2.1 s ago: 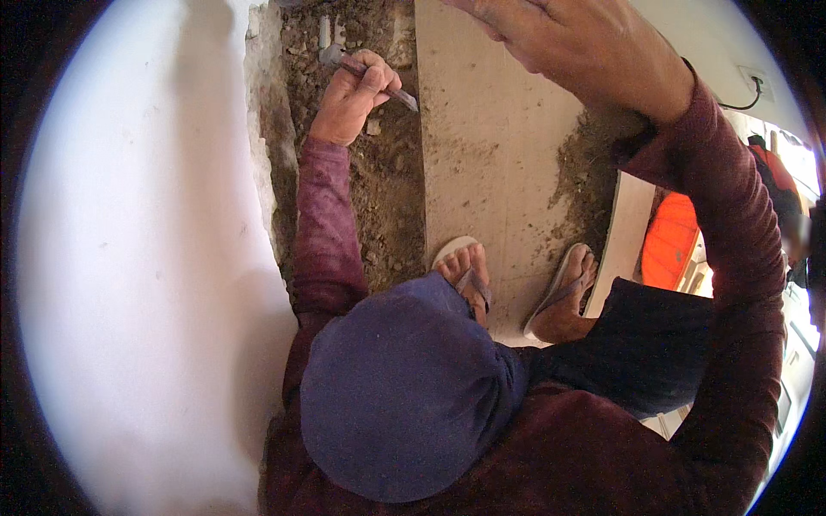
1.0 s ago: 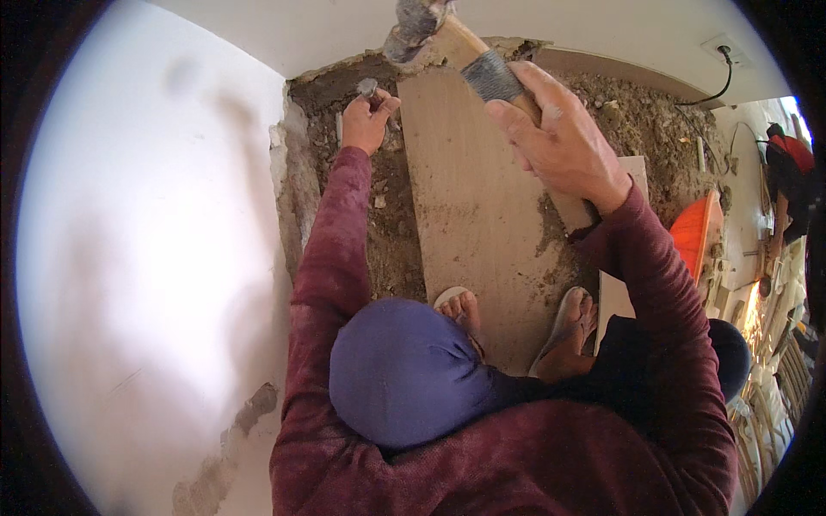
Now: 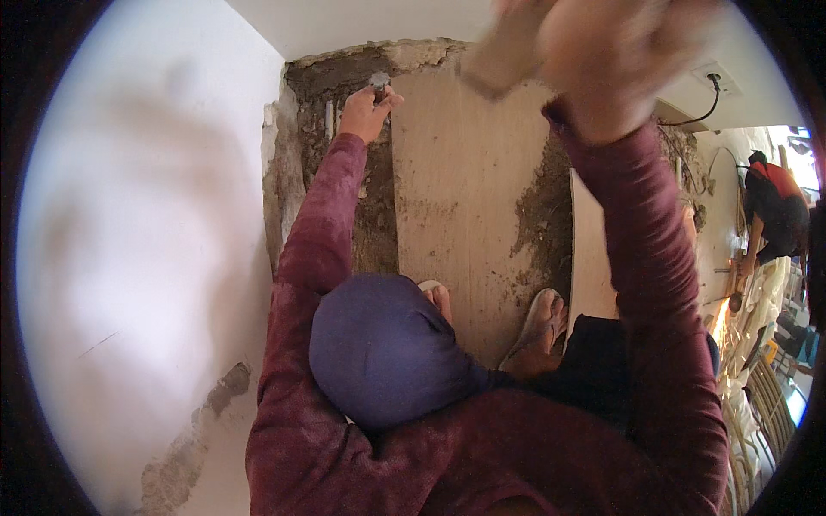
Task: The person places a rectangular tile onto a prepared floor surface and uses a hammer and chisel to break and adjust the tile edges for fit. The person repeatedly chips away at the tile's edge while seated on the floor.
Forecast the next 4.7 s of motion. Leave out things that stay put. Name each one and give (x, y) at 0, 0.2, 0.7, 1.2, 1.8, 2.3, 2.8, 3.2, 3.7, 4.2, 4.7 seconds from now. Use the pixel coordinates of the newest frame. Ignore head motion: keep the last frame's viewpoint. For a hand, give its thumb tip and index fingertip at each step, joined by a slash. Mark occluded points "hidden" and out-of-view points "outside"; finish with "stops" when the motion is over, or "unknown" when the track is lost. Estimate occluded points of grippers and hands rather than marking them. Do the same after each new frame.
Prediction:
wooden-handled hammer: (510, 45) (449, 88) (438, 94) (496, 33) (429, 59) (477, 31) (472, 34) (472, 55) (509, 124) (511, 143) (518, 144)
steel chisel: (379, 90) (386, 94) (378, 95) (374, 91) (377, 95) (377, 94) (378, 94) (381, 98) (387, 72) (343, 135) (341, 141)
left hand: (399, 97)/(386, 100) (402, 97)/(387, 100) (398, 100)/(380, 108) (398, 100)/(379, 103) (399, 101)/(382, 102) (399, 102)/(383, 106) (396, 103)/(379, 109) (402, 107)/(384, 112) (394, 75)/(382, 85) (378, 151)/(351, 128) (360, 143)/(336, 147)
right hand: (491, 11)/(504, 3) (460, 107)/(473, 87) (451, 111)/(464, 89) (448, 82)/(468, 61) (446, 110)/(454, 88) (437, 90)/(452, 68) (442, 91)/(455, 65) (448, 79)/(461, 53) (515, 157)/(526, 139) (516, 179)/(532, 157) (440, 177)/(441, 169)

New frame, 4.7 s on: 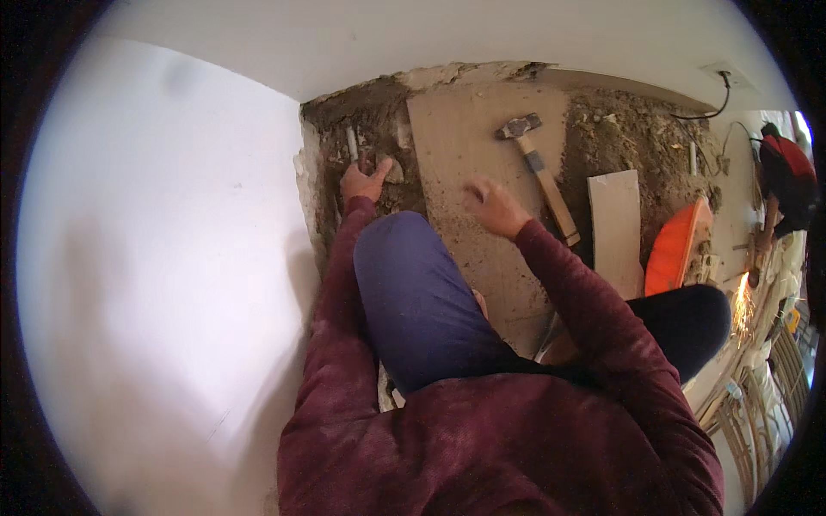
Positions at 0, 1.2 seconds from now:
chunk of concrete rubble: (394, 170) (741, 319)
right hand: (468, 199)/(468, 188) (760, 285)/(753, 264)

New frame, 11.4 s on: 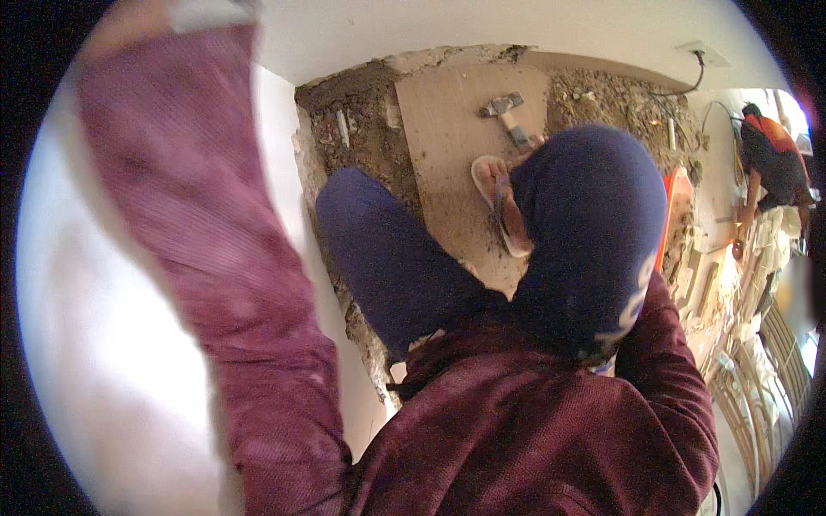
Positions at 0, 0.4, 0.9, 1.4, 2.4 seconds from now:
wooden-handled hammer: (514, 129) (517, 132) (521, 97) (449, 57) (422, 61)
steel chisel: (213, 13) (348, 65) (367, 80) (377, 86) (393, 78)
right hand: (528, 155)/(534, 140) (522, 156)/(535, 142) (523, 129)/(521, 117) (457, 76)/(462, 51) (440, 73)/(447, 51)

